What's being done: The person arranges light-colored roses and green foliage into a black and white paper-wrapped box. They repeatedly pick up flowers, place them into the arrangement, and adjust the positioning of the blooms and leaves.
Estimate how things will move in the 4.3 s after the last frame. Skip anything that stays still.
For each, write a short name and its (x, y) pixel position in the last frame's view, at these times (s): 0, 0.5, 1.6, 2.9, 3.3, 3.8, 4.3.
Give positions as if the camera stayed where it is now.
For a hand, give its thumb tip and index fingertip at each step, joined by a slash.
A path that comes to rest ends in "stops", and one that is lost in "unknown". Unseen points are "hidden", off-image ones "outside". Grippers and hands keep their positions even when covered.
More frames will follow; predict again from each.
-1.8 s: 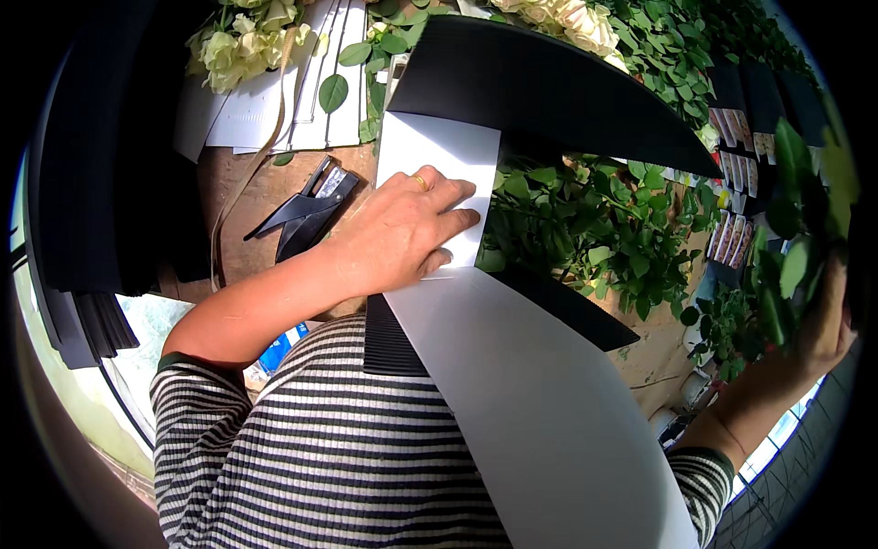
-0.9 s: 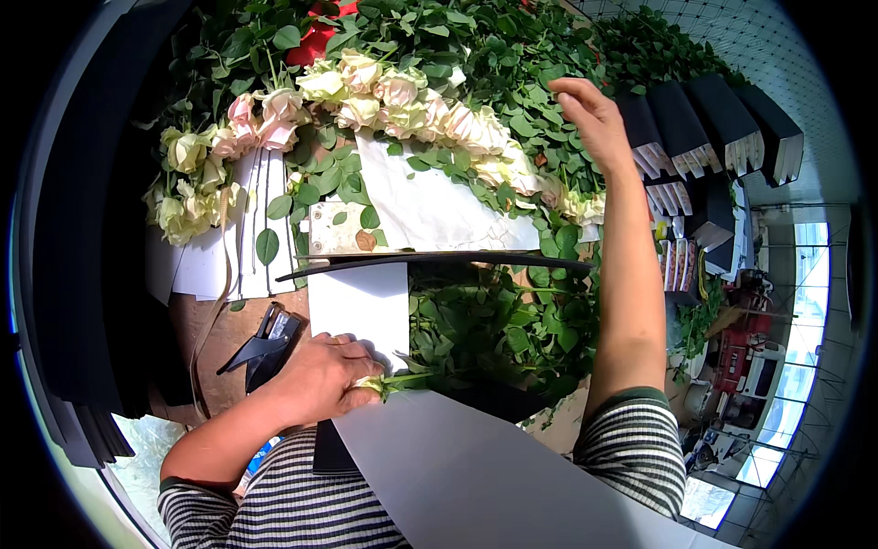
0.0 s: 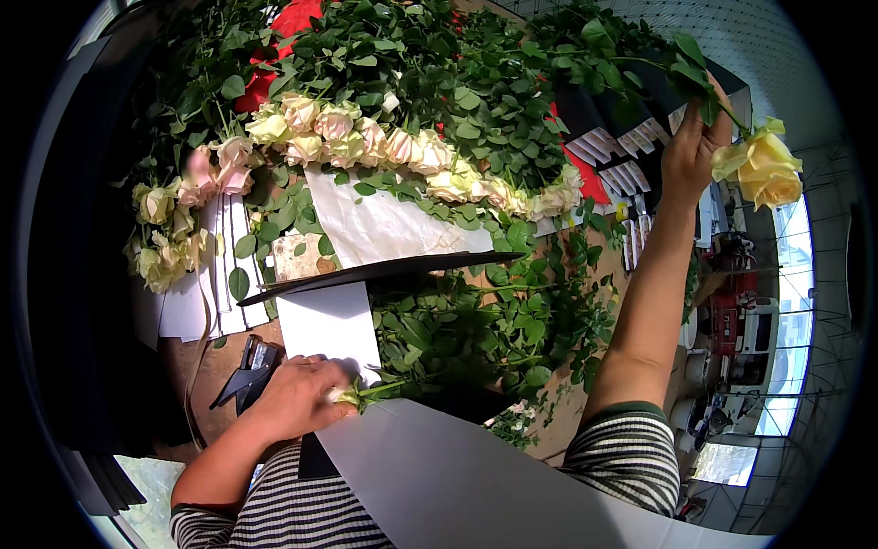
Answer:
yellow rose: (763, 167) (812, 211) (216, 190) (258, 251) stops
pale pink rose: hidden hidden hidden (795, 121) (356, 350) (355, 372) (353, 384)
left hand: (350, 415)/(335, 390) (353, 410)/(338, 385) (359, 412)/(348, 388) (343, 409)/(345, 386) (341, 413)/(347, 390) (348, 403)/(340, 346) (356, 412)/(348, 365)
right hand: (694, 95)/(695, 68) (739, 135)/(752, 103) (287, 46)/(241, 18) (806, 186)/(802, 139) (396, 350)/(380, 344) (404, 360)/(375, 357) (521, 90)/(509, 81)

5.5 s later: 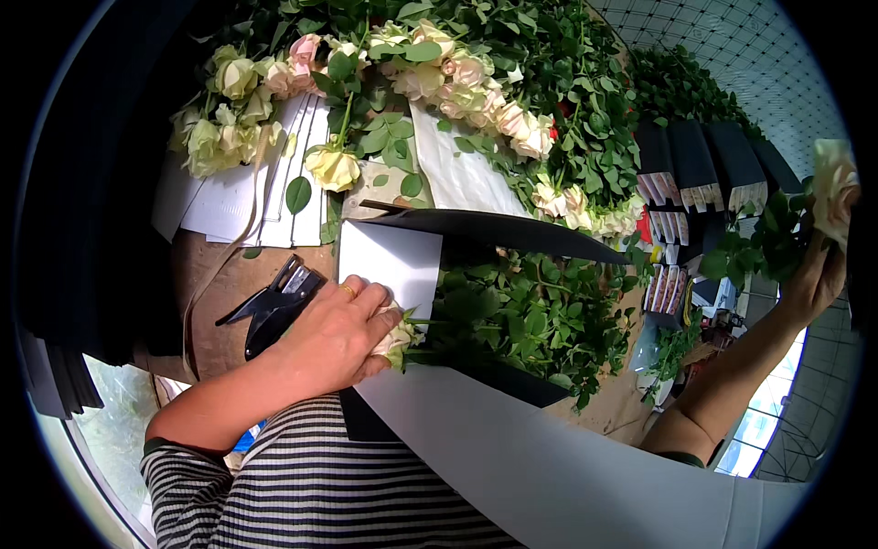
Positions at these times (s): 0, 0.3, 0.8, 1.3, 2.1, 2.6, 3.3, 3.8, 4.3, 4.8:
pale pink rose: (395, 336) (378, 324) (376, 322) (373, 321) (395, 335) stops
pale pink rose with greenish outer petals: (833, 189) (401, 293) (397, 264) (402, 275) (403, 306) (396, 314) (374, 295) stops
large open pink rose: hidden hidden hidden hidden hidden (543, 202) (798, 275) (659, 265) (490, 273) (697, 244)
left hand: (375, 367)/(391, 315) (372, 372)/(386, 319) (376, 371)/(388, 316) (375, 373)/(390, 318) (387, 366)/(405, 290) (382, 372)/(391, 297) (375, 374)/(373, 287) (383, 372)/(388, 287) stops
right hand: (825, 217)/(833, 202) (465, 290)/(449, 269) (443, 276)/(435, 265) (454, 279)/(443, 256) (419, 319)/(407, 298) (563, 188)/(549, 176) (769, 219)/(809, 220) (642, 292)/(655, 252) (495, 279)/(480, 263) (706, 279)/(709, 275)

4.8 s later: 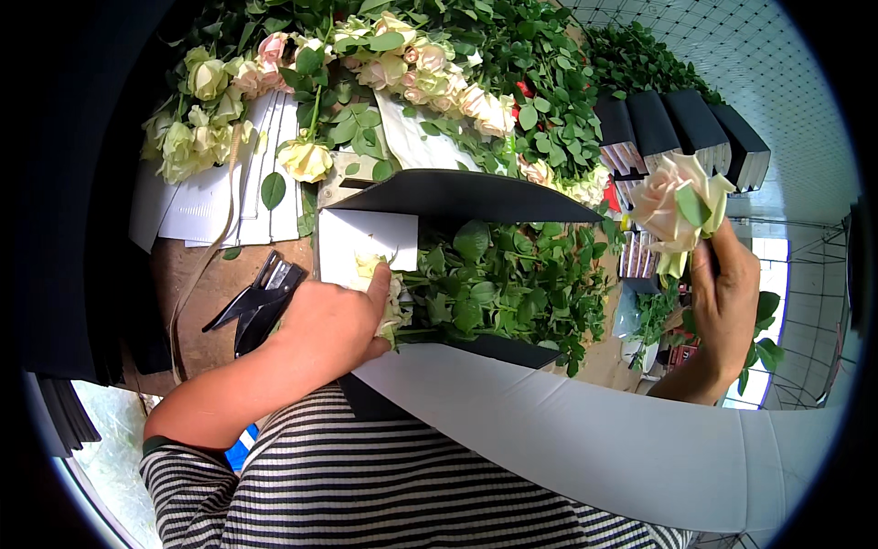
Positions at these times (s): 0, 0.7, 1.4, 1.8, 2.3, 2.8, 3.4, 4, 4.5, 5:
large open pink rose: (679, 203) (572, 208) hidden hidden hidden hidden hidden hidden hidden hidden
blush rose with cream outer petals: hidden (496, 125) (579, 159) (669, 78) hidden hidden (402, 234) (383, 241) (362, 250) (378, 242)
small pale pink rose: hidden hidden (513, 174) (513, 174) (513, 174) (513, 174) (513, 174) (513, 174) (513, 174) (770, 265)
left hand: (380, 349)/(379, 266) (380, 345)/(378, 265) (377, 357)/(373, 270) (373, 353)/(370, 270) (374, 358)/(371, 270) (373, 350)/(377, 266) (384, 347)/(385, 270) (373, 343)/(385, 280) (374, 349)/(393, 276) (376, 344)/(396, 273)
right hand: (691, 235)/(693, 231) (574, 168)/(579, 166) (565, 111)/(574, 90) (666, 64)/(652, 47) unknown

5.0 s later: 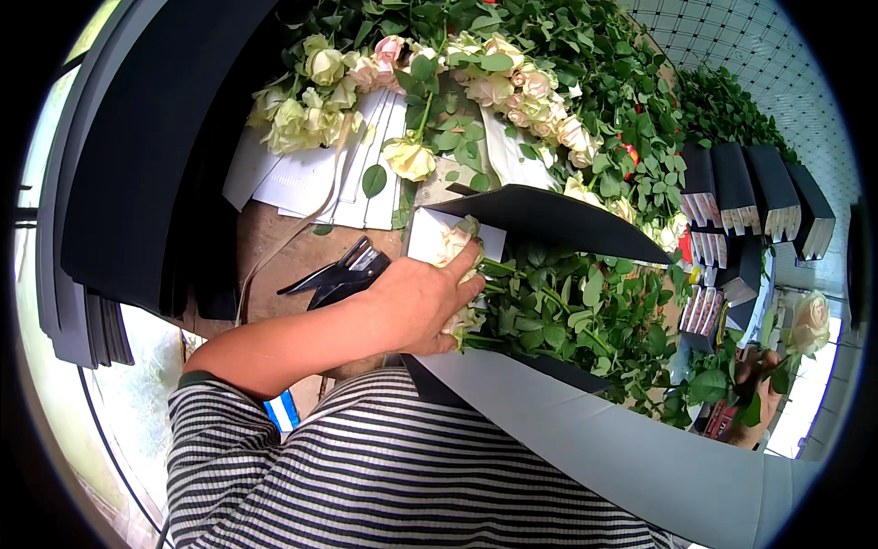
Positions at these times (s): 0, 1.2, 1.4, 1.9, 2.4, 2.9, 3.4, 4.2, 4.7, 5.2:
long white cardboard divider strip: (576, 442) (576, 442) (576, 442) (576, 442) (576, 442) (576, 442) (584, 404) (615, 233) (507, 32) (359, 96)
blush rose with cream outer petals: (458, 247) (458, 249) (459, 250) (459, 252) (480, 249) (478, 250) (479, 250) hidden hidden hidden
small pale pink rose: (809, 324) (473, 225) (470, 224) (465, 225) (456, 225) (456, 225) (456, 225) hidden hidden hidden
cream-pink rose: hidden hidden hidden hidden hidden hidden hidden hidden (696, 249) (646, 231)
left hand: (443, 342)/(474, 279) (451, 339)/(481, 285) (455, 339)/(482, 285) (458, 343)/(484, 286) (462, 349)/(484, 279) (462, 335)/(482, 275) (452, 326)/(482, 277) (506, 340)/(512, 301) (502, 280)/(507, 206) (472, 289)/(468, 208)
right hand: (759, 372)/(759, 347) (507, 239)/(506, 229) (506, 238)/(503, 227) (508, 239)/(498, 226) (607, 299)/(584, 256) (618, 346)/(599, 318) (681, 429)/(675, 422) (557, 247)/(558, 230) (649, 181)/(645, 165) (638, 183)/(629, 167)

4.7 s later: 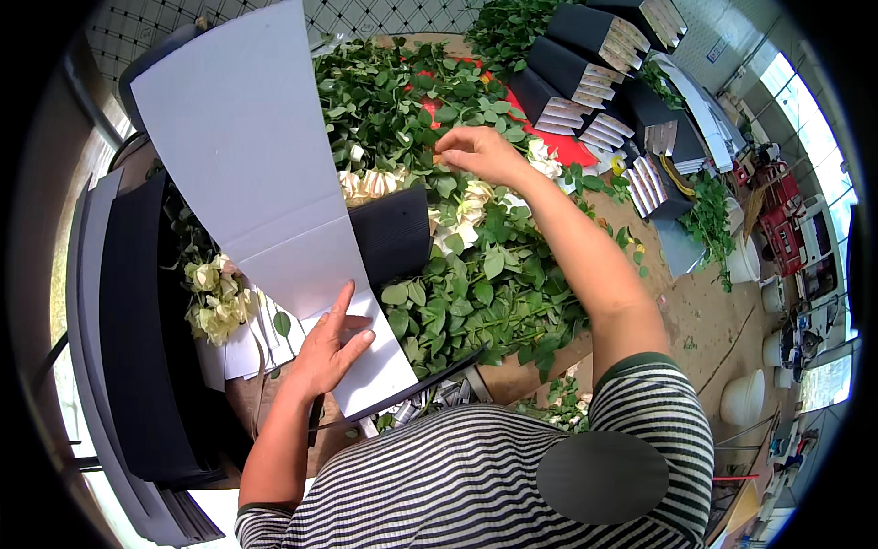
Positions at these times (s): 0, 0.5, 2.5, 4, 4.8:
long white cardboard divider strip: (261, 185) (225, 286) (336, 204) (359, 253) (359, 253)
cream-pink rose: (542, 158) (527, 181) (473, 71) (366, 397) (370, 401)
left hand: (372, 336)/(349, 284) (358, 356)/(326, 306) (341, 312)/(349, 290) (374, 406)/(373, 389) (371, 413)/(373, 391)
right hand: (445, 160)/(436, 152) (491, 153)/(474, 149) (446, 250)/(406, 232) unknown

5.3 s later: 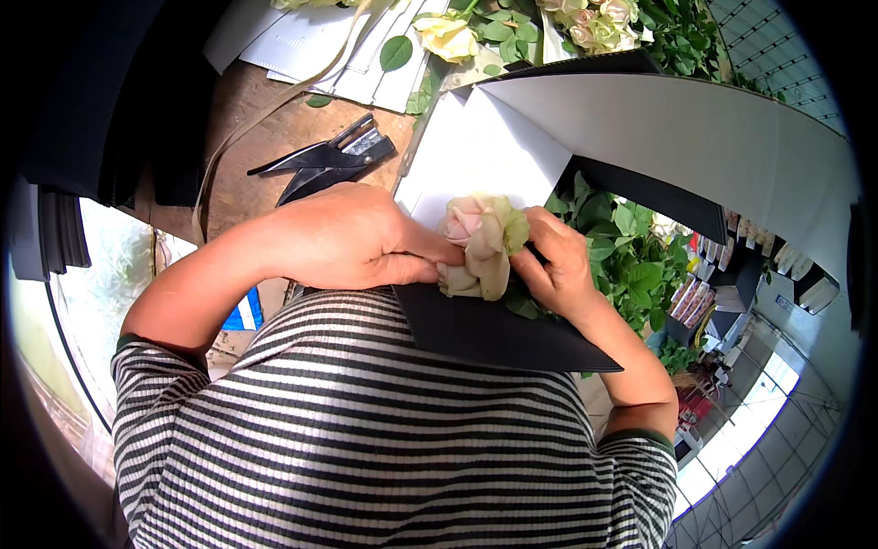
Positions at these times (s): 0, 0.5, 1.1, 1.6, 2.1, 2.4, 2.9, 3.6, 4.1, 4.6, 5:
cream-pink rose: (460, 279) (446, 265) (446, 265) (446, 265) (446, 265) (446, 265) (446, 265) hidden hidden hidden hidden
full pink and cream rose: (483, 236) (484, 237) (511, 245) (514, 246) (507, 241) (510, 246) (499, 244) (503, 264) (458, 236) (436, 227) (431, 229)
light pink leafy rose: hidden hidden hidden hidden hidden hidden hidden hidden hidden (624, 173) (820, 253)
left hand: (424, 279)/(445, 251) (436, 183)/(453, 141) (444, 221)/(450, 218) (456, 227)/(450, 224) (439, 227)/(454, 215) (444, 236)/(452, 223) (434, 238)/(433, 224) (504, 294)/(541, 231) (442, 272)/(471, 226) (426, 268)/(439, 218) (424, 268)/(436, 217)
right hand: (510, 250)/(512, 234) (511, 243)/(508, 228) (533, 254)/(521, 231) (530, 256)/(518, 235) (515, 256)/(515, 231) (522, 255)/(516, 232) (526, 254)/(515, 232) (502, 248)/(499, 224) (494, 244)/(487, 214) (649, 166)/(641, 156) (811, 220)/(819, 223)

